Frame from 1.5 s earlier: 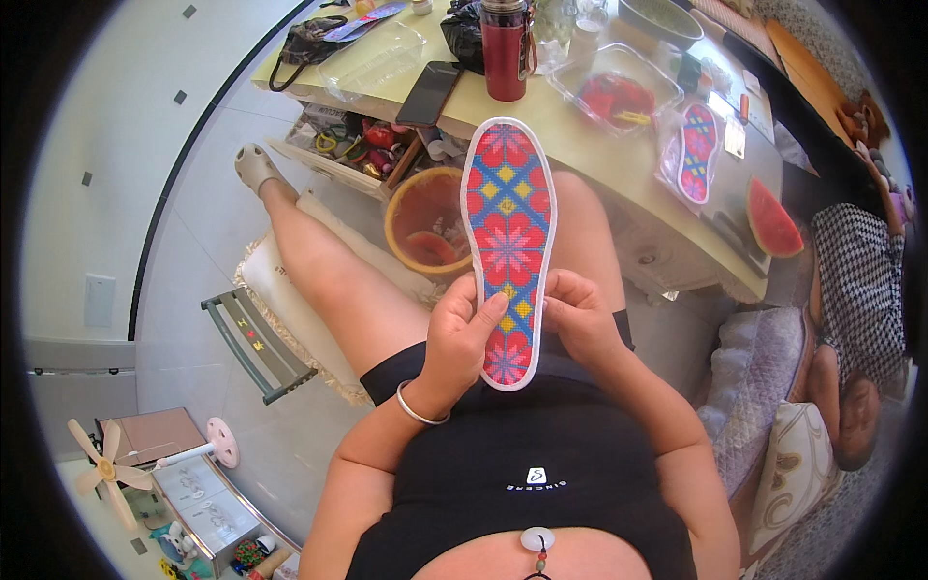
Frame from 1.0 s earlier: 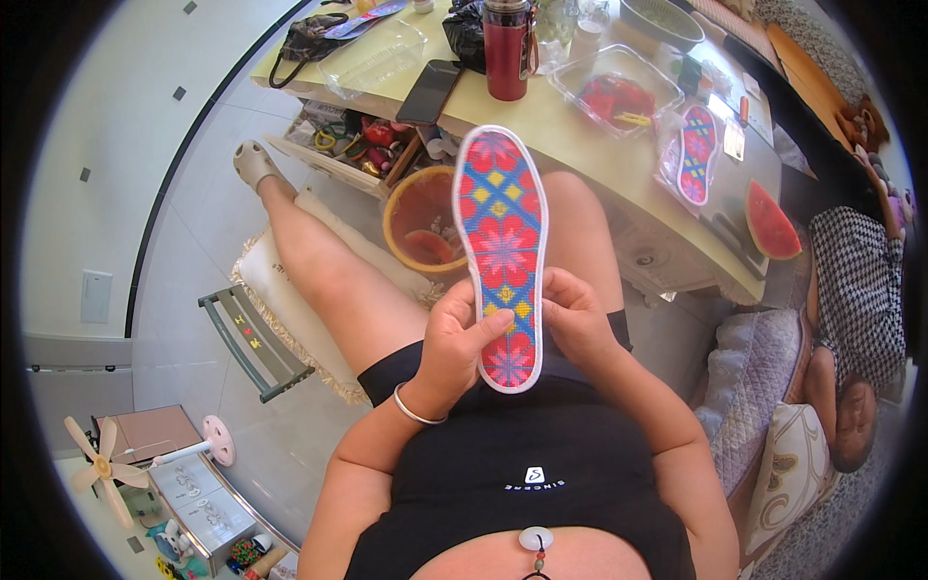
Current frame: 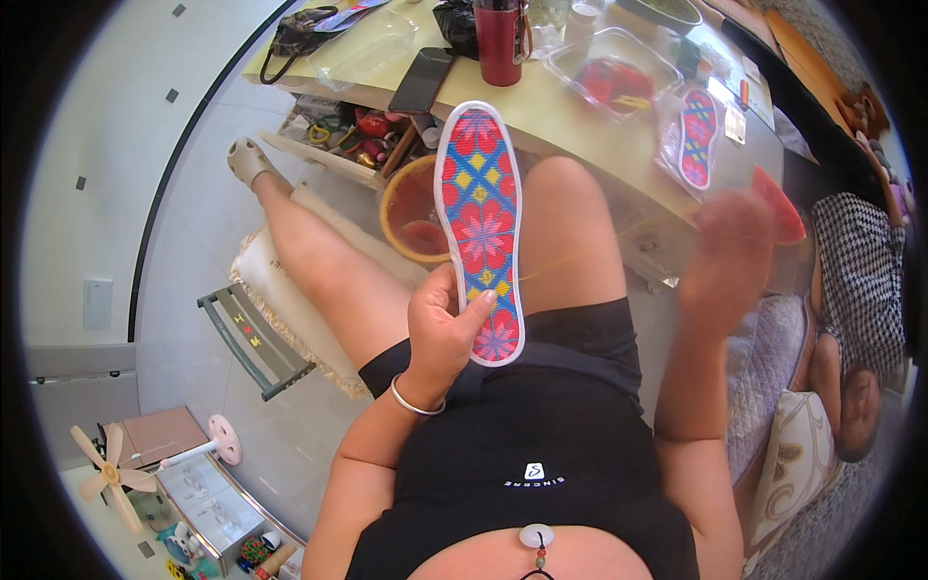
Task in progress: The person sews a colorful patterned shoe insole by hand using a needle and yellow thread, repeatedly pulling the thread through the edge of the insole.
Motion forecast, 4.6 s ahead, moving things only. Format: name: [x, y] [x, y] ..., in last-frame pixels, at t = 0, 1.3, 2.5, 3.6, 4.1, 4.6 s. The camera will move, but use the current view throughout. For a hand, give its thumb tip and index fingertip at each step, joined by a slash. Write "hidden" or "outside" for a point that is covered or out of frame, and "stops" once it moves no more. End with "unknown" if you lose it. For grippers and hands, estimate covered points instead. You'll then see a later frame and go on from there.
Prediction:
colorful embroidered shoe insole: [483, 235] [489, 235] [487, 235] [460, 247] [468, 247] [496, 242]
sewing needle with yellow thread: [616, 238] [513, 288] [548, 277] [481, 293] [482, 293] hidden
left hand: [494, 293]/[488, 266] [498, 299]/[490, 284] [481, 294]/[486, 264] [447, 273]/[478, 291] [452, 276]/[478, 294] [493, 288]/[499, 270]
right hand: [722, 201]/[723, 189] [529, 309]/[531, 296] [590, 223]/[581, 226] [495, 297]/[497, 295] [494, 305]/[502, 295] [524, 287]/[520, 289]

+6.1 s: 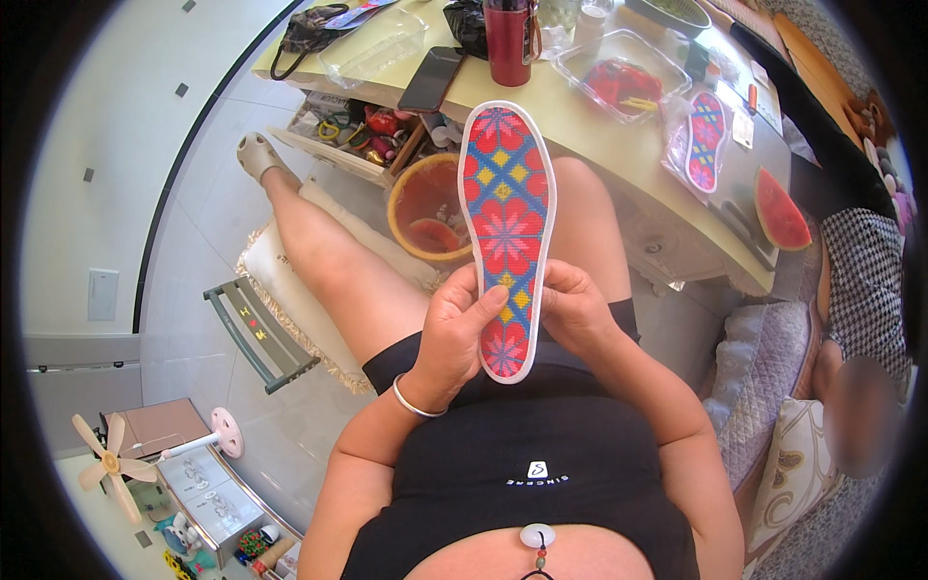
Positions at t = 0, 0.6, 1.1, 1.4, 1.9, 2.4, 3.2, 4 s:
colorful embroidered shoe insole: hidden [513, 240] [553, 215] [469, 172] [476, 175] [460, 186] [434, 196] [439, 231]
right hand: [533, 283]/[521, 283] [537, 281]/[523, 278] [609, 273]/[623, 227] [837, 370]/[846, 364] [853, 404]/[858, 398] [816, 317]/[818, 304] [857, 321]/[876, 347] [725, 157]/[739, 121]

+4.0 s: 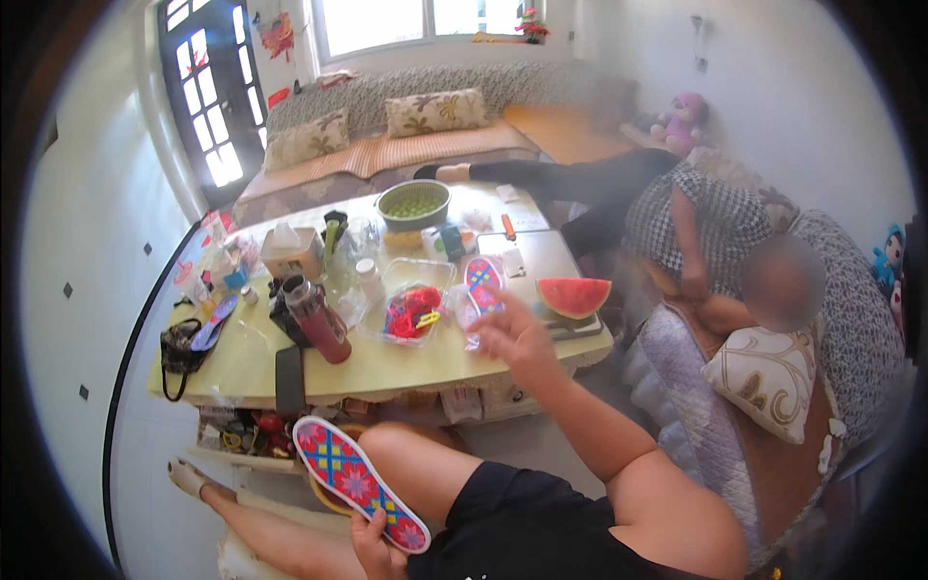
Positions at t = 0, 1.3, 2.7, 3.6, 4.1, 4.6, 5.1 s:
colorful embroidered shoe insole: [358, 486] [419, 455] [426, 463] [426, 467] [422, 475] [426, 468] [405, 471]
sewing needle with yellow thread: hidden hidden [438, 482] [443, 492] [441, 494] [439, 494] [480, 452]
left hand: [381, 511]/[369, 487] [438, 483]/[434, 464] [441, 493]/[436, 475] [444, 493]/[442, 482] [444, 497]/[442, 486] [452, 496]/[449, 487] [433, 496]/[429, 485]
right hand: [484, 332]/[482, 297] [452, 458]/[439, 441] [457, 493]/[458, 486] [456, 495]/[454, 490] [454, 494]/[453, 489] [447, 480]/[447, 488] [527, 366]/[523, 356]

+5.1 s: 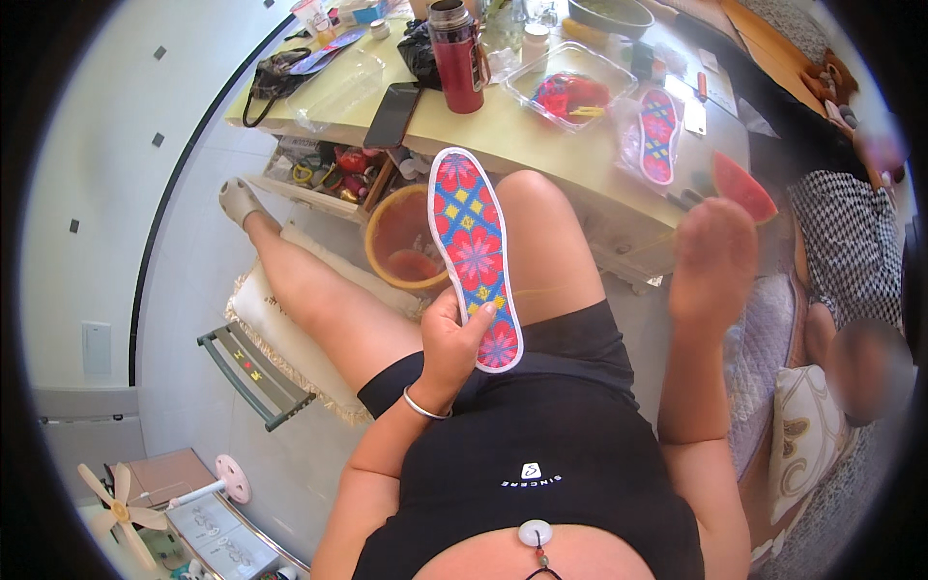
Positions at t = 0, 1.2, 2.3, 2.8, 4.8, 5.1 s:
sewing needle with yellow thread: [587, 281] [507, 304] [517, 323] [514, 315] [477, 309] [486, 305]
left hand: [492, 305]/[493, 289] [493, 311]/[492, 297] [496, 317]/[495, 283] [498, 317]/[499, 281] [455, 301]/[479, 307] [484, 304]/[492, 280]
right hand: [701, 212]/[701, 198] [520, 310]/[531, 313] [511, 293]/[507, 299] [521, 270]/[515, 274] [489, 314]/[492, 310] [512, 303]/[509, 305]

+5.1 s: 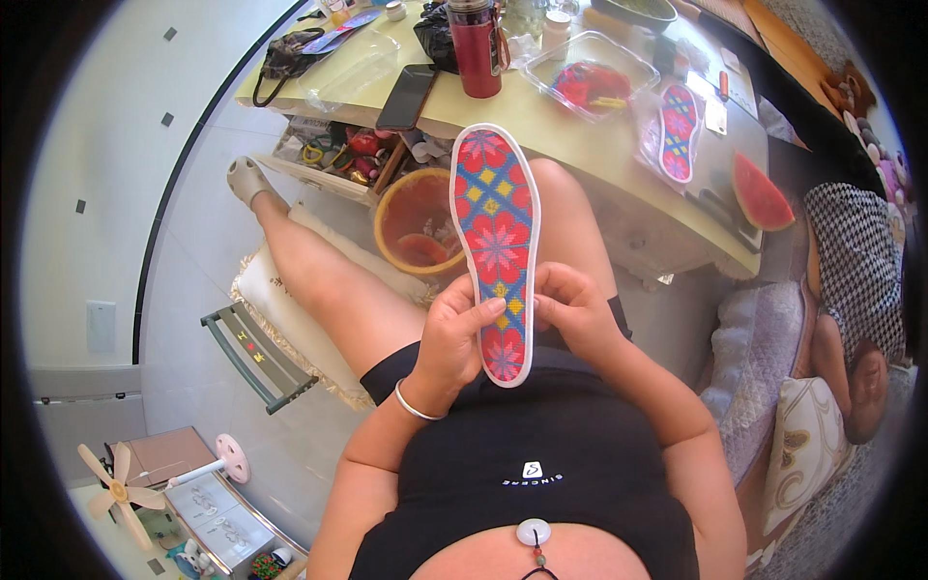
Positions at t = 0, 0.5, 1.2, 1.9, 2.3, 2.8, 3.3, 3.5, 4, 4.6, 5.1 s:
colorful embroidered shoe insole: [497, 252] [494, 248] [486, 251] [474, 245] [477, 245] [485, 248] [476, 244] [487, 250] [478, 247] [474, 243] [482, 239]
sewing needle with yellow thread: [499, 298] [513, 293] [532, 287] [508, 291] [507, 291] [504, 295] [527, 297] [520, 316] [541, 288] [567, 263] [522, 297]
left hand: [496, 296]/[506, 272] [501, 302]/[503, 270] [495, 297]/[495, 275] [488, 295]/[484, 273] [490, 296]/[487, 275] [494, 301]/[489, 292] [484, 298]/[484, 273] [492, 302]/[495, 276] [482, 291]/[492, 271] [473, 287]/[487, 269] [476, 285]/[486, 275]
right hand: [525, 297]/[522, 298] [523, 292]/[516, 293] [578, 234]/[569, 235] [531, 296]/[530, 293] [526, 298]/[528, 296] [518, 299]/[530, 305] [535, 277]/[539, 272] [517, 288]/[515, 296] [577, 242]/[570, 243] [582, 259]/[576, 258] [521, 294]/[519, 291]

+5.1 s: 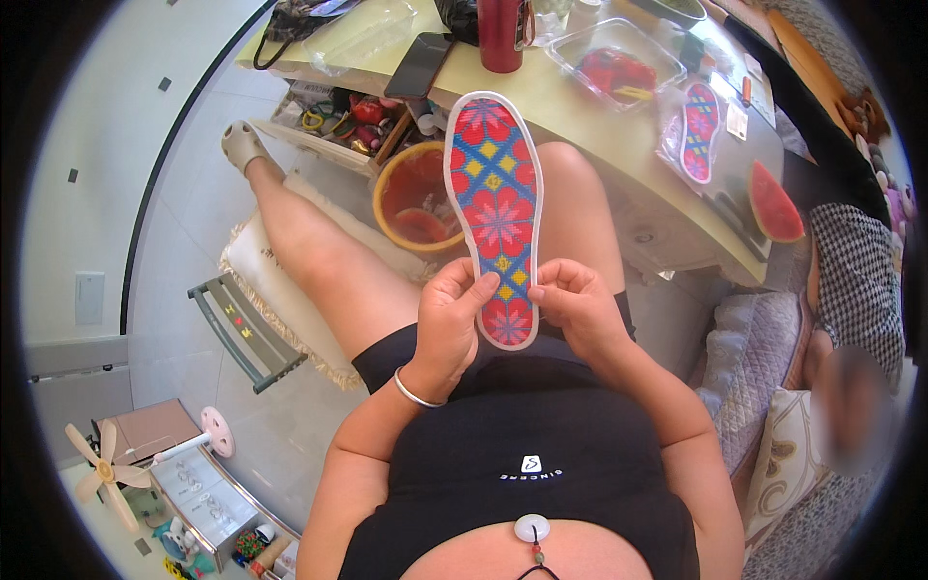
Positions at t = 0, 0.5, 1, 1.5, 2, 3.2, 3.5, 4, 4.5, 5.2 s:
colorful embroidered shoe insole: [497, 222] [465, 236] [464, 236] [455, 230] [499, 220] [480, 216] [479, 217] [496, 225] [490, 225] [488, 229]
sewing needle with yellow thread: [535, 287] [487, 279] [486, 282] [499, 285] hidden [534, 265] [537, 268] [540, 272] [533, 271] [530, 273]
left hand: [488, 271]/[498, 260] [474, 271]/[483, 288] [477, 277]/[491, 289] [440, 253]/[487, 285] [475, 243]/[505, 249] [491, 257]/[511, 263] [495, 261]/[514, 267] [497, 258]/[514, 267] [503, 265]/[518, 274] [501, 265]/[517, 274]
right hand: [536, 283]/[532, 280] [508, 277]/[511, 273] [499, 288]/[508, 284] [512, 252]/[512, 238] [515, 240]/[516, 232] [555, 274]/[548, 265] [553, 279]/[548, 269] [549, 277]/[552, 274] [547, 278]/[548, 274] [556, 291]/[545, 276]

